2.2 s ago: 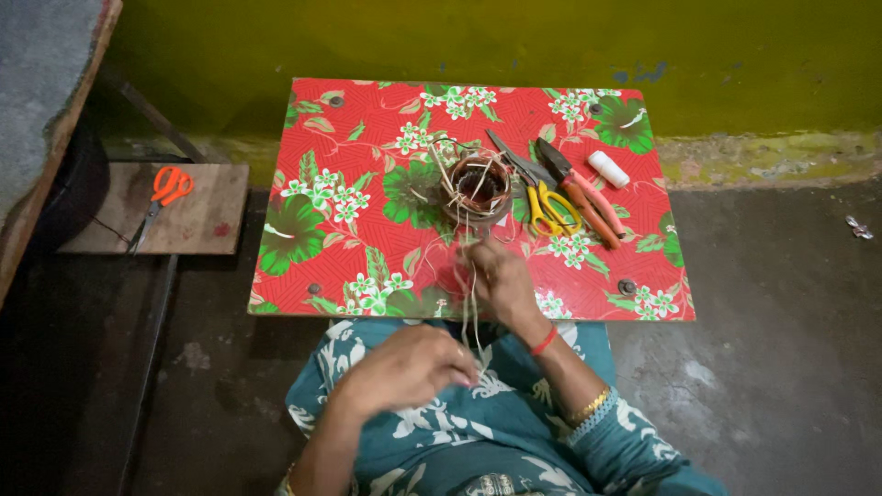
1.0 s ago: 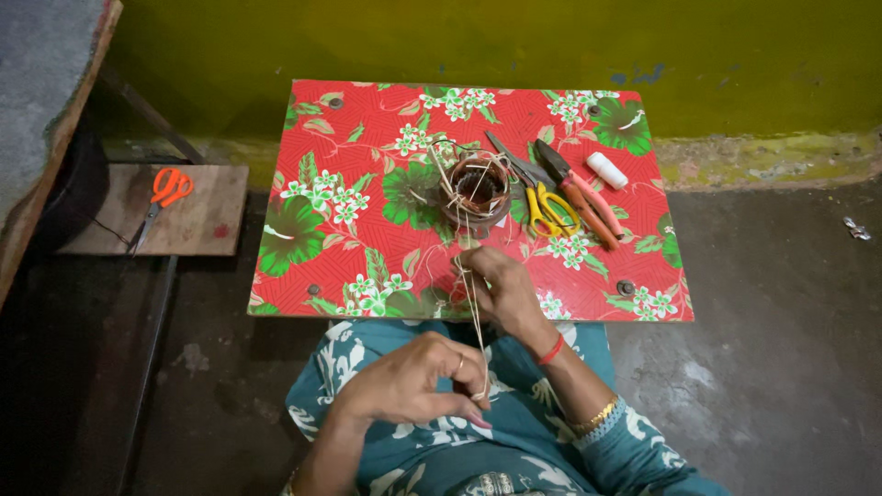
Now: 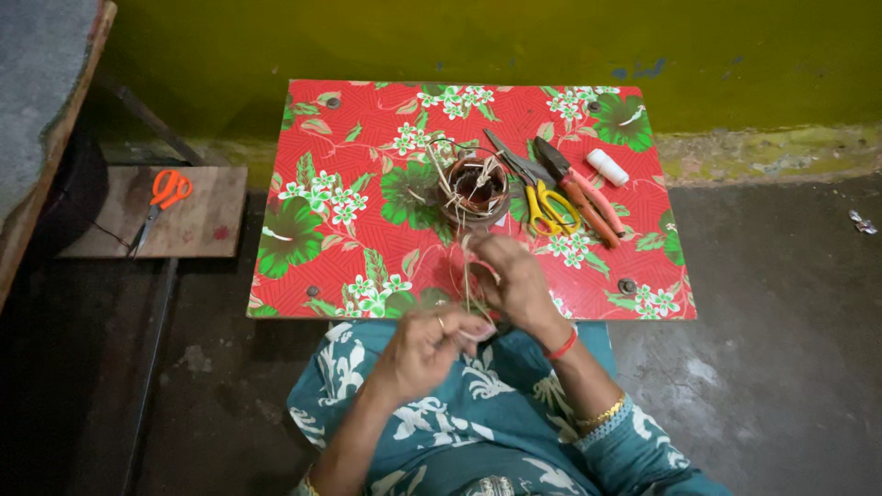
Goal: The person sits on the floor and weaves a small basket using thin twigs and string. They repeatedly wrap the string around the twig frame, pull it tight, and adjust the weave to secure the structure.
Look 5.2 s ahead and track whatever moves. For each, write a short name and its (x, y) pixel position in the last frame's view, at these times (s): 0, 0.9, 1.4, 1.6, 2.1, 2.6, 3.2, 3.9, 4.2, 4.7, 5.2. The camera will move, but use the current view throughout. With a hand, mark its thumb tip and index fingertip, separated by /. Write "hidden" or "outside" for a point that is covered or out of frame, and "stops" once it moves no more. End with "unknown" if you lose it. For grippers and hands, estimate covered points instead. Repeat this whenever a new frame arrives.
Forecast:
long cream string: (473, 296) (459, 313) (455, 307) (454, 305) (450, 302) (463, 305) (442, 332) (483, 301) (469, 305) (461, 311) (455, 279)
left hand: (470, 331)/(484, 329) (457, 255)/(467, 245) (435, 257)/(456, 246) (428, 236)/(444, 241) (447, 240)/(444, 249) (472, 307)/(464, 312) (411, 266)/(381, 278) (475, 346)/(465, 369) (460, 298)/(435, 316) (446, 273)/(444, 287) (463, 329)/(460, 276)
right hand: (474, 268)/(471, 245) (476, 321)/(462, 300) (530, 214)/(534, 207) (487, 190)/(474, 174) (493, 162)/(497, 154) (552, 135)/(559, 108) (483, 320)/(475, 318) (485, 255)/(480, 222) (467, 284)/(469, 279) (521, 262)/(522, 255) (457, 326)/(446, 303)

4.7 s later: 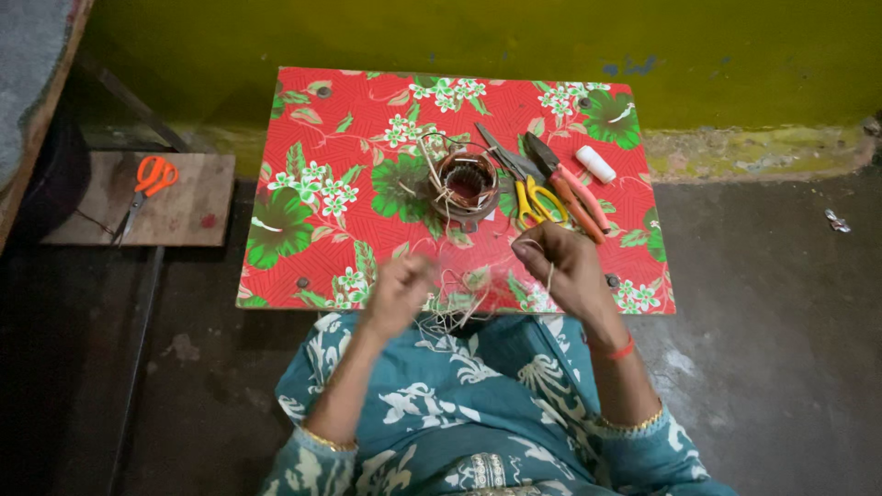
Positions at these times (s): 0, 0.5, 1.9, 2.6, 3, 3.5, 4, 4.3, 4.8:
long cream string: (455, 306) (449, 273) (384, 251) stops
left hand: (440, 268)/(438, 282) (456, 324)/(454, 271) (445, 215)/(441, 207) stops
right hand: (515, 257)/(516, 250) (450, 321)/(439, 298) (478, 196)/(482, 187) (477, 201)/(474, 191) (466, 200)/(464, 188) (467, 192)/(470, 190) (462, 199)/(465, 191) (463, 195)/(470, 190) (456, 194)/(466, 192)

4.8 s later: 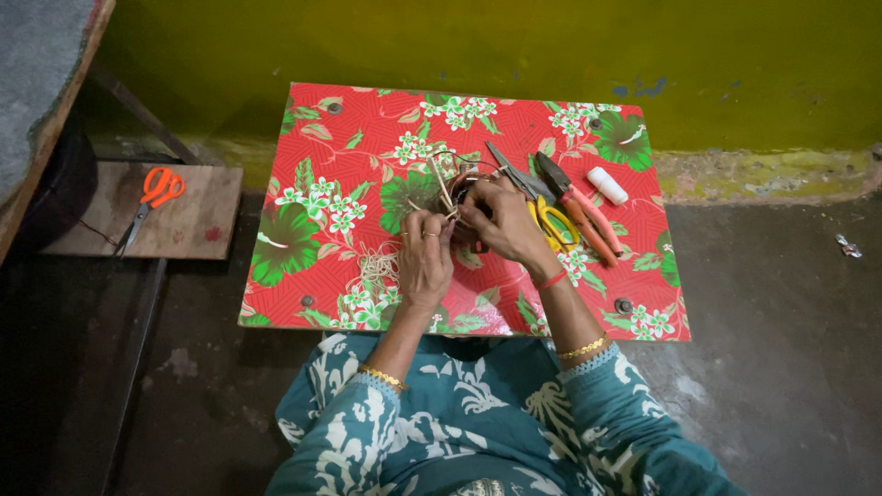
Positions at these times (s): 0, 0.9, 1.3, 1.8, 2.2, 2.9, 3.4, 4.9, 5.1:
long cream string: (382, 267) (379, 267) (378, 268) (379, 268) (382, 264) (393, 251) (350, 230) (362, 254) (373, 252)
left hand: (451, 226)/(443, 220) (450, 225)/(440, 218) (449, 224)/(439, 217) (446, 224)/(438, 218) (446, 225)/(438, 226) (387, 215)/(378, 241) (288, 178)/(288, 221) (465, 268)/(465, 249) (484, 274)/(488, 263)
right hand: (462, 210)/(471, 209) (465, 208)/(469, 204) (463, 207)/(466, 199) (471, 197)/(469, 187) (475, 194)/(479, 188) (478, 199)/(482, 205) (474, 213)/(483, 216) (489, 263)/(484, 259) (521, 314)/(516, 311)

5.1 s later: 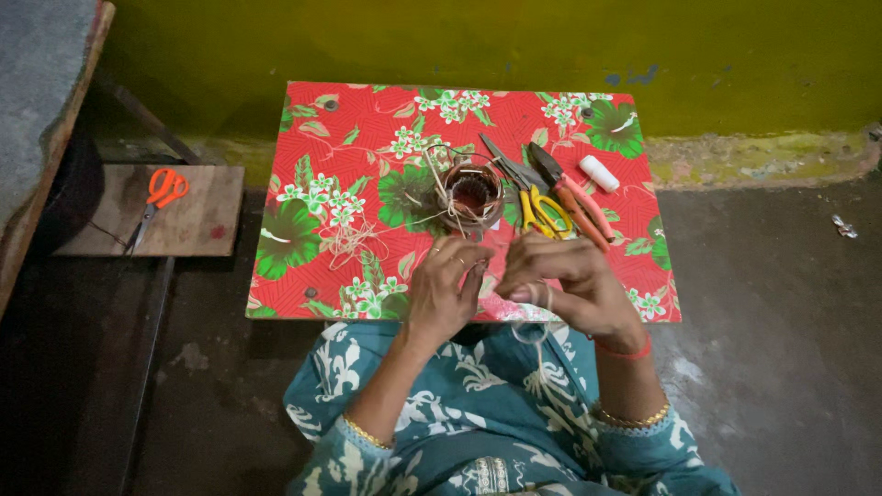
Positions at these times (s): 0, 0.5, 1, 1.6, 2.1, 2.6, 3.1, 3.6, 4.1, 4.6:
long cream string: (372, 240) (445, 249) (465, 270) (519, 271) (507, 299) (561, 341) (485, 279) (502, 310) (501, 288) (508, 335)
left hand: (483, 259)/(486, 249) (498, 310)/(501, 302) (444, 266)/(451, 234) (452, 263)/(458, 256) (572, 456)/(574, 420) (456, 258)/(467, 244) (540, 395)/(537, 384) (474, 269)/(478, 245) (511, 347)/(510, 345) (443, 270)/(451, 275)
right hand: (519, 296)/(515, 294) (499, 260)/(486, 228) (491, 276)/(484, 268) (592, 297)/(560, 286) (482, 278)/(474, 267) (586, 360)/(554, 346) (470, 265)/(457, 241) (549, 347)/(516, 331) (494, 261)/(487, 223) (520, 322)/(514, 319)

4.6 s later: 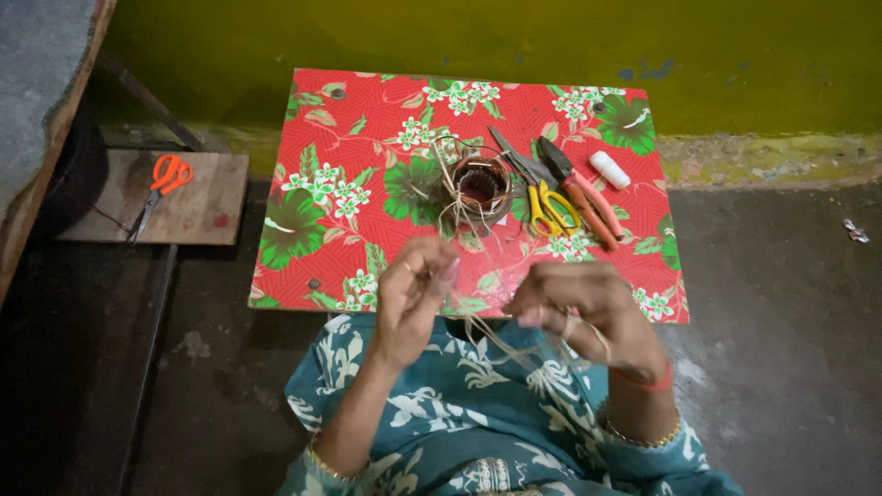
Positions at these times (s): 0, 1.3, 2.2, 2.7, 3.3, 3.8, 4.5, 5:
long cream string: (517, 331) (579, 223) (499, 281) (509, 276) (500, 257) (496, 258) (499, 257) (514, 253)
left hand: (453, 264)/(461, 269) (476, 272)/(476, 250) (496, 270)/(498, 253) (447, 231)/(442, 222) (473, 208)/(461, 212) (450, 201)/(446, 204) (457, 203)/(449, 206) (461, 208)/(448, 199)
right hand: (530, 317)/(523, 315) (610, 121)/(593, 128) (513, 251)/(498, 226) (513, 259)/(518, 249) (507, 247)/(520, 228) (509, 247)/(521, 227) (512, 245)/(521, 225) (558, 226)/(570, 209)

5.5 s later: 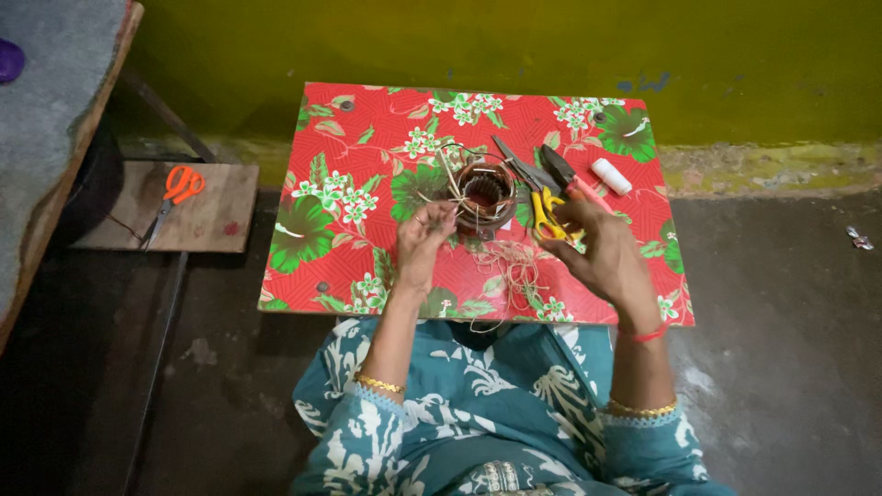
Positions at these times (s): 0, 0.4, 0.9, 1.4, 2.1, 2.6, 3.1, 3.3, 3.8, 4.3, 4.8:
long cream string: (513, 269) (491, 250) (512, 257) (474, 256) (486, 256) (501, 228) (512, 205) (502, 205) (512, 202) stops
left hand: (453, 218)/(453, 216) (443, 219)/(445, 221) (432, 219)/(439, 229) (421, 229)/(450, 233) (433, 240)/(433, 231) (443, 258)/(436, 244) (436, 271)/(434, 272) (433, 279)/(437, 279) (422, 247)/(409, 233) (467, 227)/(462, 222) (441, 264)/(441, 261)
right hand: (546, 244)/(560, 214) (480, 248)/(500, 233) (544, 216)/(557, 198) (475, 261)/(464, 237) (484, 246)/(494, 235) (512, 206)/(538, 216) (522, 193)/(522, 168) (473, 226)/(469, 214) (470, 235)/(470, 231) (437, 275)/(438, 250) (448, 311)/(442, 293)

